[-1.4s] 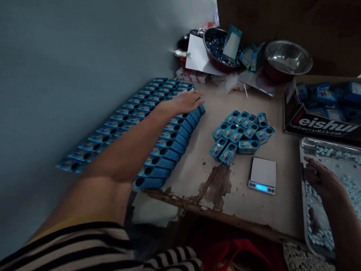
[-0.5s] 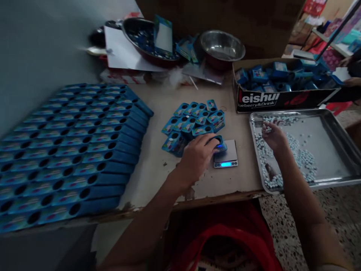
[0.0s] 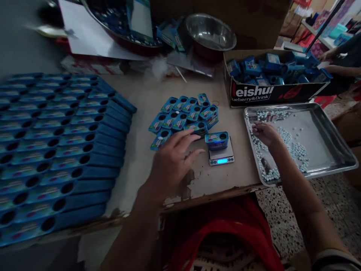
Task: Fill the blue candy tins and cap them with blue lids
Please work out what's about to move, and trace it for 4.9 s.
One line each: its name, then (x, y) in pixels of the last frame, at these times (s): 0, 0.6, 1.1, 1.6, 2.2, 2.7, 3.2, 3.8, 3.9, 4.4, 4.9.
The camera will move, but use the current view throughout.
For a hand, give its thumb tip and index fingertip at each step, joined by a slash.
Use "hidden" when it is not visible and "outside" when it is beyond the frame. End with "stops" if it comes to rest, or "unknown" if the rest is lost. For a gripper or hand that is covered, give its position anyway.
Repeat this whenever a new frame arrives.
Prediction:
handful of pale blue candies: (257, 129) (242, 131) (232, 127) (230, 130) hidden hidden hidden hidden hidden hidden hidden
handful of pale blue candies: hidden hidden hidden hidden hidden hidden (288, 131) (247, 130) (235, 127) (227, 130) hidden
left hand: (201, 147)/(201, 137) (176, 164)/(176, 151) (199, 169)/(198, 153) (194, 172)/(195, 156) (192, 173)/(195, 162) (197, 174)/(201, 168) (192, 171)/(198, 165) (194, 167)/(200, 159) (192, 168)/(197, 160) stops
right hand: (252, 123)/(256, 122) (236, 126)/(237, 126) (221, 132)/(226, 133) (227, 135)/(221, 135) (267, 117)/(272, 116) (272, 149)/(273, 136) (283, 128)/(285, 129) (236, 134)/(243, 135) (224, 135)/(230, 135) (221, 140)/(218, 134) (271, 131)/(273, 129)

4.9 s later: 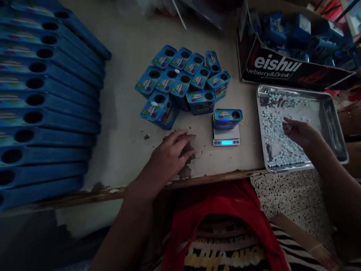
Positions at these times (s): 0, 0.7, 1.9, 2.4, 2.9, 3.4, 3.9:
blue candy tin: (227, 118) (227, 118) (65, 4) (74, 12) (83, 19) stops
blue candy tin: (201, 102) (201, 102) (228, 114) (229, 121) stops
left hand: (191, 148)/(196, 137) (212, 128)/(208, 106) outside unknown
right hand: (283, 119)/(286, 117) (236, 100)/(246, 107) (238, 118)/(236, 120) (270, 110)/(269, 112) (274, 127)/(278, 120) (247, 122)/(249, 120) (245, 114)/(236, 119)

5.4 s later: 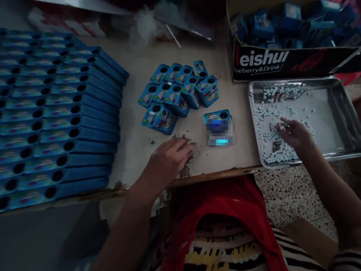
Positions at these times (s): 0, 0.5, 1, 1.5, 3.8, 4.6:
left hand: (187, 151)/(194, 146) (173, 152)/(181, 146) (169, 148)/(174, 142) (173, 147)/(179, 142) (170, 164)/(188, 151) (179, 155)/(187, 151)
right hand: (282, 119)/(283, 118) (230, 113)/(230, 114) (222, 112)/(216, 111) (281, 112)/(286, 104) (277, 149)/(275, 132) (277, 123)/(282, 119)

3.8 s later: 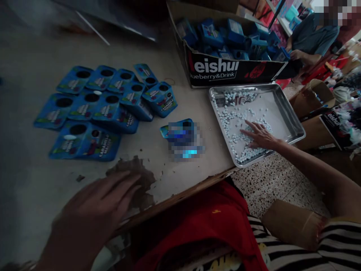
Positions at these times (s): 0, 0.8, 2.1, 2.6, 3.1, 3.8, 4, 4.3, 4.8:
blue candy tin: (178, 131) (178, 131) (178, 131) (178, 131) (180, 130) (184, 127) (177, 131) stops
left hand: (122, 199)/(147, 174) (135, 183)/(147, 175) (115, 187)/(119, 175) (123, 176)/(132, 166) (174, 130)/(172, 128) (188, 122)/(185, 122) (158, 125)/(157, 127) (128, 145)/(127, 145) (102, 151)/(103, 148)
right hand: (247, 147)/(242, 132) (242, 125)/(246, 120) (182, 111)/(200, 109) (241, 123)/(244, 120) (215, 120)/(213, 118) (188, 116)/(183, 118) (185, 123)/(180, 122) (200, 109)/(199, 104) (180, 109)/(194, 114)

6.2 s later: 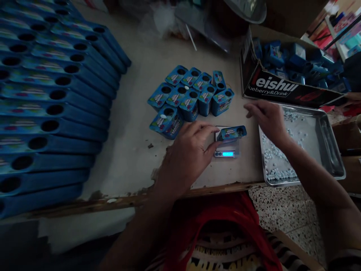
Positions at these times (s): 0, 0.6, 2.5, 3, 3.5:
blue candy tin: (231, 134) (234, 133) hidden (152, 55) (152, 55)
blue candy tin: (222, 101) (232, 107) (230, 139) (230, 139) (255, 136)
left hand: (217, 139)/(220, 130) (231, 143)/(233, 123) unknown
right hand: (242, 107)/(240, 109) (237, 105)/(238, 104) (264, 170)/(268, 143) (260, 154)/(259, 152) (278, 137)/(269, 139)

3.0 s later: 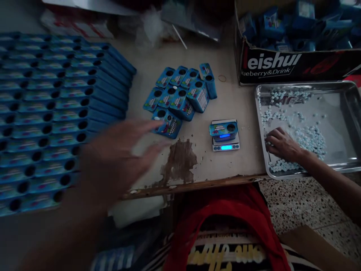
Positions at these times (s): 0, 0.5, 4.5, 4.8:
blue candy tin: (223, 131) (247, 125) hidden hidden
handful of pale blue candies: hidden hidden (291, 119) (298, 131)
left hand: (184, 144)/(172, 125) (239, 129)/(249, 127) (174, 150)/(174, 140) (199, 145)/(201, 134)
right hand: (265, 144)/(265, 142) (280, 122)/(271, 127) (286, 116)/(288, 122) (298, 120)/(302, 125)

